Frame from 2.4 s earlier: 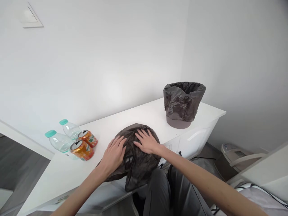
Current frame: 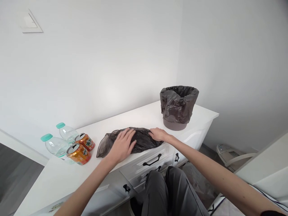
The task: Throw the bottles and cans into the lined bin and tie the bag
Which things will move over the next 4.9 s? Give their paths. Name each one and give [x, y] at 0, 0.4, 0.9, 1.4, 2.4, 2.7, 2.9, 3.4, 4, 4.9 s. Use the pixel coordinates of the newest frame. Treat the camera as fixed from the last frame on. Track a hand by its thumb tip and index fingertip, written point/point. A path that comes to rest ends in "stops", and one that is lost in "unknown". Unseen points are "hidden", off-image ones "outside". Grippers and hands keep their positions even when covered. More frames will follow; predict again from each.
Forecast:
loose black plastic bag: [133, 141] [130, 141] [129, 152] [126, 153] [128, 150] [127, 147] [126, 149] [129, 147] [138, 125] [149, 114]
left hand: [131, 138]/[132, 128] [130, 142]/[132, 134] [130, 152]/[135, 144] unknown
right hand: [149, 133]/[151, 135] [151, 137]/[152, 135] [139, 156]/[137, 148] [123, 139]/[121, 141] [132, 144]/[132, 142] [133, 141]/[134, 139] [130, 145]/[127, 138] [122, 159]/[125, 146] [131, 137]/[132, 132] [147, 123]/[141, 115]

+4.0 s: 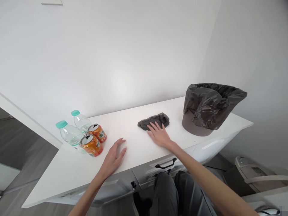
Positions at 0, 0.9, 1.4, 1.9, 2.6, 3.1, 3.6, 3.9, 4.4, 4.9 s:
loose black plastic bag: [153, 122] [168, 110] stops
small mauve waste bin: [207, 112] [207, 112] [207, 114] [177, 123] [149, 130] [146, 126] [143, 121] stops
black bin liner bag: [212, 104] [212, 104] [210, 104] [178, 112] [147, 117] [144, 114] [141, 112] stops
left hand: [125, 148]/[125, 141] [125, 150]/[126, 143] [124, 151]/[125, 143] [124, 151]/[125, 144] [124, 139]/[114, 123] [149, 128]/[120, 110] [142, 146]/[127, 128] [135, 146]/[130, 137] [134, 144]/[128, 137] unknown
right hand: [146, 133]/[146, 128] [175, 123]/[170, 111] [206, 97]/[207, 97] [184, 113]/[179, 112] [159, 137]/[173, 102] [158, 138]/[173, 106] [163, 138]/[165, 118] [170, 127]/[168, 127] [171, 128]/[169, 128] [170, 130]/[168, 129]

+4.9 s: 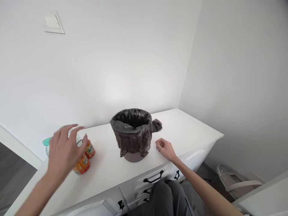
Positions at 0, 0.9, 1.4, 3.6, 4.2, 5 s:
clear bottle with teal cap: [49, 148] [49, 148] [49, 148] [74, 101] [130, 120] [136, 131]

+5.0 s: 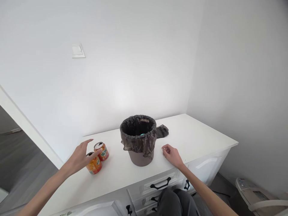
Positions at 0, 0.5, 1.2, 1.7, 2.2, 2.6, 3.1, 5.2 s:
orange soda can: [102, 151] [102, 151] [102, 151] [104, 151] [119, 140] [134, 128] [134, 128] hidden
orange soda can: [94, 164] [88, 168] [142, 127] [142, 127] [142, 127] [142, 127] [142, 127] hidden
left hand: [100, 148]/[93, 140] [91, 165]/[87, 156] [135, 121]/[127, 112] [110, 147]/[108, 142] unknown
right hand: [164, 150]/[162, 150] [165, 151]/[163, 150] [166, 148]/[164, 147] [166, 149]/[164, 148] [165, 151]/[163, 150] [163, 143]/[161, 144] [159, 120]/[162, 117] [156, 132]/[158, 125]

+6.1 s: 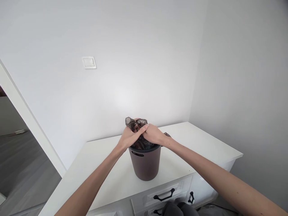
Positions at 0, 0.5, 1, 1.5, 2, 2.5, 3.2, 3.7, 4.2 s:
black bin liner bag: [142, 137] [142, 138] [146, 139] [152, 137] [151, 139] [146, 140] [146, 140] [141, 139] hidden
left hand: [144, 126]/[141, 123] [137, 122]/[137, 130] [147, 133]/[143, 123] [150, 133]/[150, 128] [151, 130]/[153, 138] [145, 121]/[148, 124] [135, 120]/[135, 126] [139, 113]/[142, 118] [130, 143]/[128, 136]
right hand: [137, 127]/[142, 130] [145, 120]/[143, 125] unknown

